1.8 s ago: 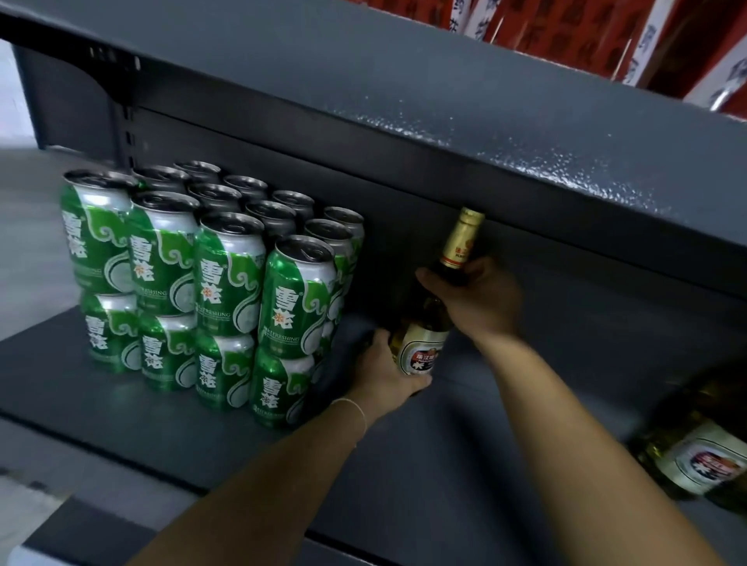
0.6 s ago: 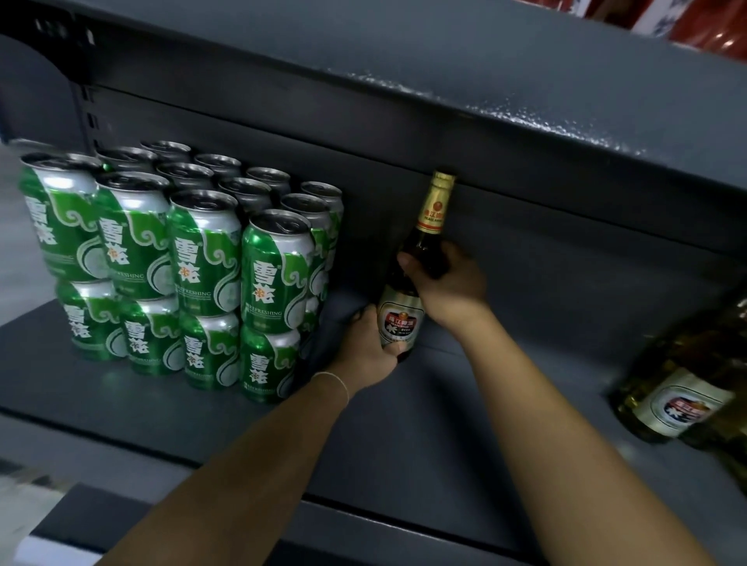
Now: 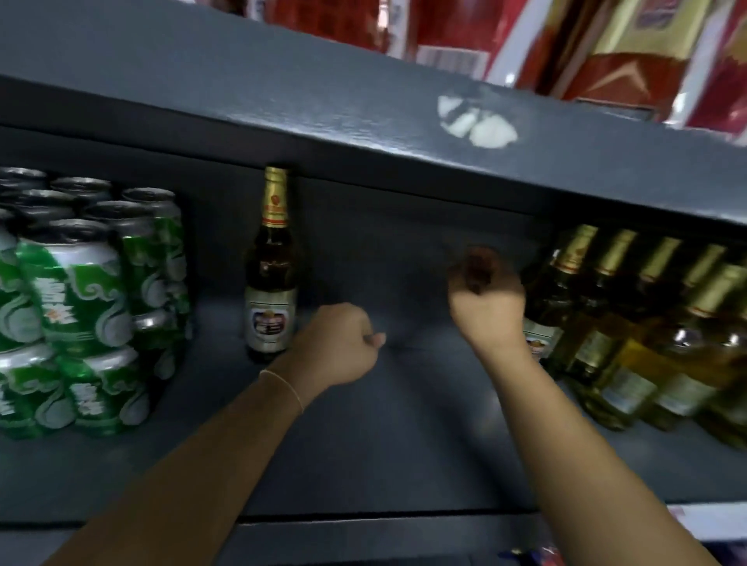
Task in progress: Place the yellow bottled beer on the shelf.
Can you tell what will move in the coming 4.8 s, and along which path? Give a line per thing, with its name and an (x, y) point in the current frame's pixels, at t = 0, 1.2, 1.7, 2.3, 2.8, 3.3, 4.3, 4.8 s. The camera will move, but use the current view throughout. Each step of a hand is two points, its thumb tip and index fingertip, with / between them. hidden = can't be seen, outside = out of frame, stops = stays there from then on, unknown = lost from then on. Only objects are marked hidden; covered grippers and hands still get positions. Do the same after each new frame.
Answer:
yellow beer bottle with gold foil neck: (551, 303) (542, 315) (441, 336) (283, 324) (259, 307) (266, 298) (264, 299) (260, 303)
left hand: (383, 331)/(359, 345) (503, 370)/(484, 336) (441, 401)/(421, 356) (298, 399)/(277, 352) (273, 380)/(254, 343) (276, 381)/(261, 345) (266, 381)/(244, 372) (412, 364)/(411, 336)
right hand: (453, 263)/(455, 271) (535, 284)/(542, 277) (436, 290)/(442, 289) (264, 281)/(274, 268) (234, 261)/(251, 252) (241, 261)/(263, 254) (266, 275)/(300, 265) (475, 300)/(474, 303)

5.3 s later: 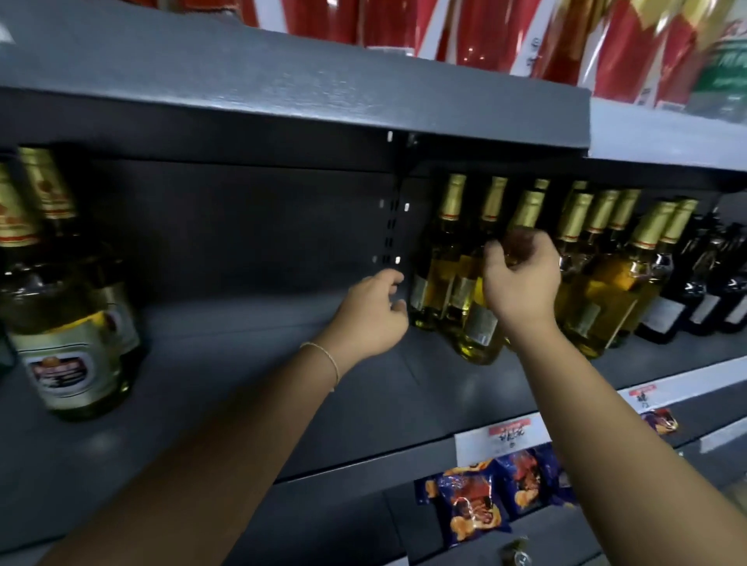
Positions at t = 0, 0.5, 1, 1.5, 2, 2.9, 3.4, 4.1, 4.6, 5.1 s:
yellow beer bottle with gold foil neck: (496, 286) (497, 286) (482, 290) (383, 316) (223, 338) (11, 367) (27, 358) (29, 352) stops
left hand: (401, 299)/(401, 272) (429, 298)/(430, 271) (414, 305)/(412, 283) (301, 326)/(313, 306) (180, 415)/(202, 371) (11, 482)/(20, 429) (27, 465)/(38, 405) (30, 461)/(39, 388) (37, 455)/(45, 385) (35, 457)/(41, 388)
right hand: (492, 240)/(504, 236) (501, 237)/(509, 228) (471, 254)/(478, 243) (348, 261)/(372, 252) (145, 270)/(206, 248) outside outside outside outside outside

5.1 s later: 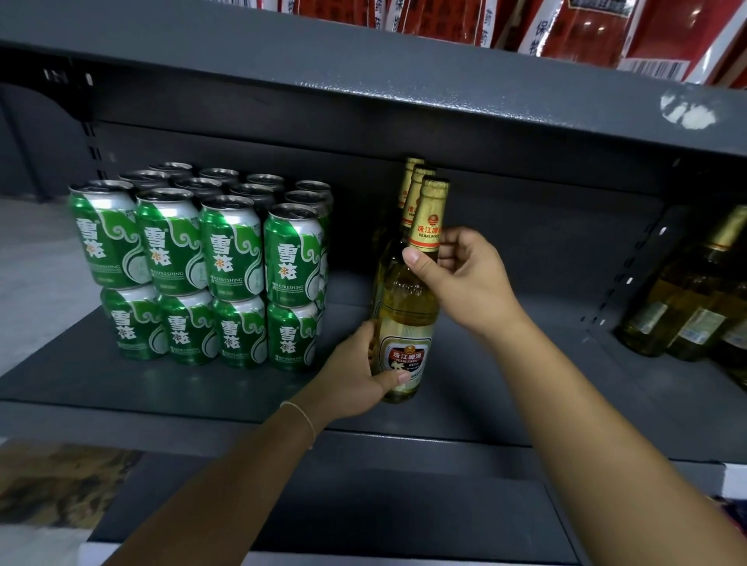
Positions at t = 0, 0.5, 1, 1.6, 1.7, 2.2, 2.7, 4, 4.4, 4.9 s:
yellow beer bottle with gold foil neck: (665, 298) (665, 298) (665, 298) (665, 298) (665, 298) (671, 290) (675, 289) (481, 267) (469, 262) (465, 265)
left hand: (408, 376)/(400, 329) (398, 371)/(375, 365) (507, 312)/(524, 285) (674, 290)/(663, 273) (679, 286)/(665, 271) (667, 273)/(646, 255) (638, 284)/(619, 269) (477, 314)/(450, 274) (481, 312)/(446, 278) (473, 323)/(440, 290)
right hand: (404, 254)/(422, 242) (416, 254)/(433, 240) (555, 234)/(545, 251) (726, 265)/(715, 267) (735, 265)/(721, 264) (701, 242)/(707, 239) (704, 248)/(706, 241) (486, 220)/(485, 218) (467, 212)/(477, 221) (471, 242)/(468, 230)

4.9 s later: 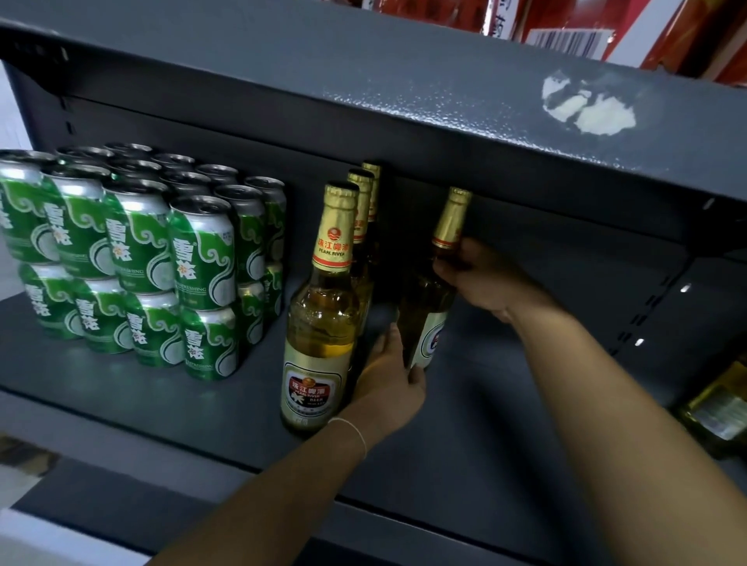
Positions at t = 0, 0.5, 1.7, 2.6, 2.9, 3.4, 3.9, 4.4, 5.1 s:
yellow beer bottle with gold foil neck: (428, 292) (422, 287) (422, 284) (423, 277) stops
yellow beer bottle with gold foil neck: outside outside outside outside outside outside outside outside (579, 382)
left hand: (420, 361)/(393, 316) (412, 374)/(381, 331) (414, 379)/(381, 326) (539, 344)/(526, 310) (674, 347)/(664, 302) outside outside outside (582, 463)/(555, 400)
right hand: (430, 267)/(430, 252) (407, 252)/(433, 252) (405, 249)/(445, 242) (586, 280)/(595, 288) (746, 323)/(743, 331) outside outside outside (587, 313)/(620, 313)

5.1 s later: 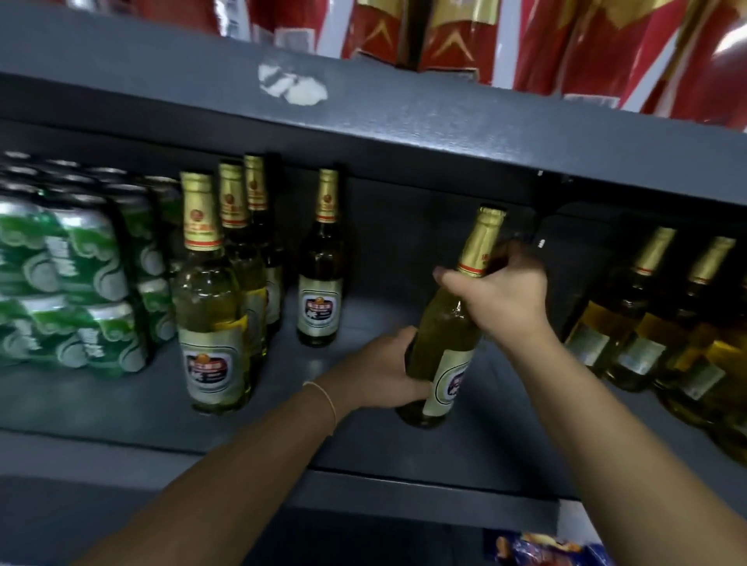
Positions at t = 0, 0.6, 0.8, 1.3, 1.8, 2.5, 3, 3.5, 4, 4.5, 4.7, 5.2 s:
yellow beer bottle with gold foil neck: (449, 329) (350, 313) (339, 311) (327, 301) (314, 293) (312, 289) (312, 288) (306, 290) stops
left hand: (443, 391)/(432, 346) (367, 376)/(338, 332) (354, 372)/(329, 327) (336, 359)/(314, 316) (308, 383)/(284, 338) (308, 384)/(275, 330) (308, 385)/(276, 332) (301, 384)/(281, 327) (351, 374)/(350, 319) (503, 331)/(507, 290) (540, 325)/(545, 291) (577, 318)/(573, 282)
right hand: (433, 266)/(469, 265) (323, 246)/(371, 246) (313, 249)/(356, 246) (314, 274)/(323, 259) (294, 254)/(321, 249) (292, 252)/(316, 247) (288, 253)/(310, 244) (286, 258)/(310, 247) (363, 262)/(377, 263) (553, 286)/(560, 284) (610, 292)/(612, 288) (629, 278)/(632, 275)

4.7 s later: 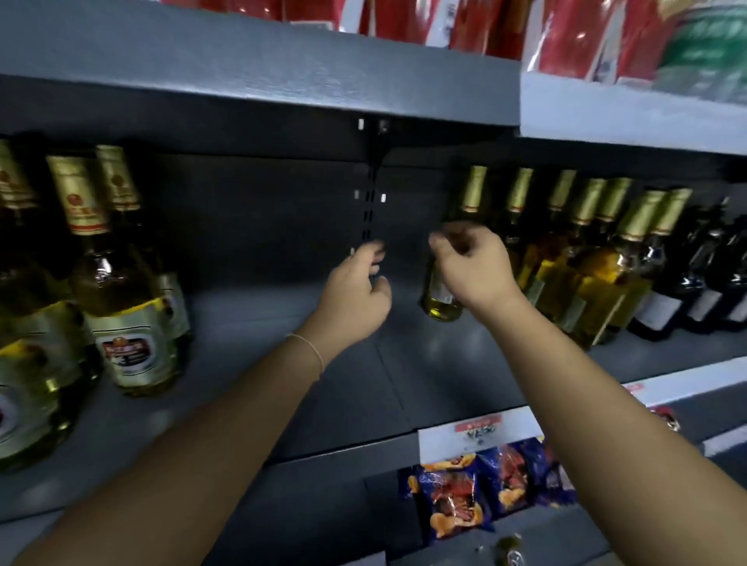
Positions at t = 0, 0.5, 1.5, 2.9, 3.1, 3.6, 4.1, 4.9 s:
yellow beer bottle with gold foil neck: (458, 245) (457, 251) (397, 270) (121, 345) (119, 344) (127, 339) (130, 325) (131, 321)
left hand: (380, 276)/(382, 243) (418, 263)/(412, 230) (358, 297)/(350, 260) (57, 448)/(86, 396) (75, 447)/(106, 389) (129, 435)/(112, 388) (136, 430)/(113, 399) (132, 426)/(106, 380)
right hand: (432, 232)/(439, 229) (461, 217)/(467, 215) (379, 234)/(389, 233) outside/(60, 265) outside/(77, 256) (47, 296)/(39, 257) (33, 283)/(56, 250) (27, 274)/(72, 242)

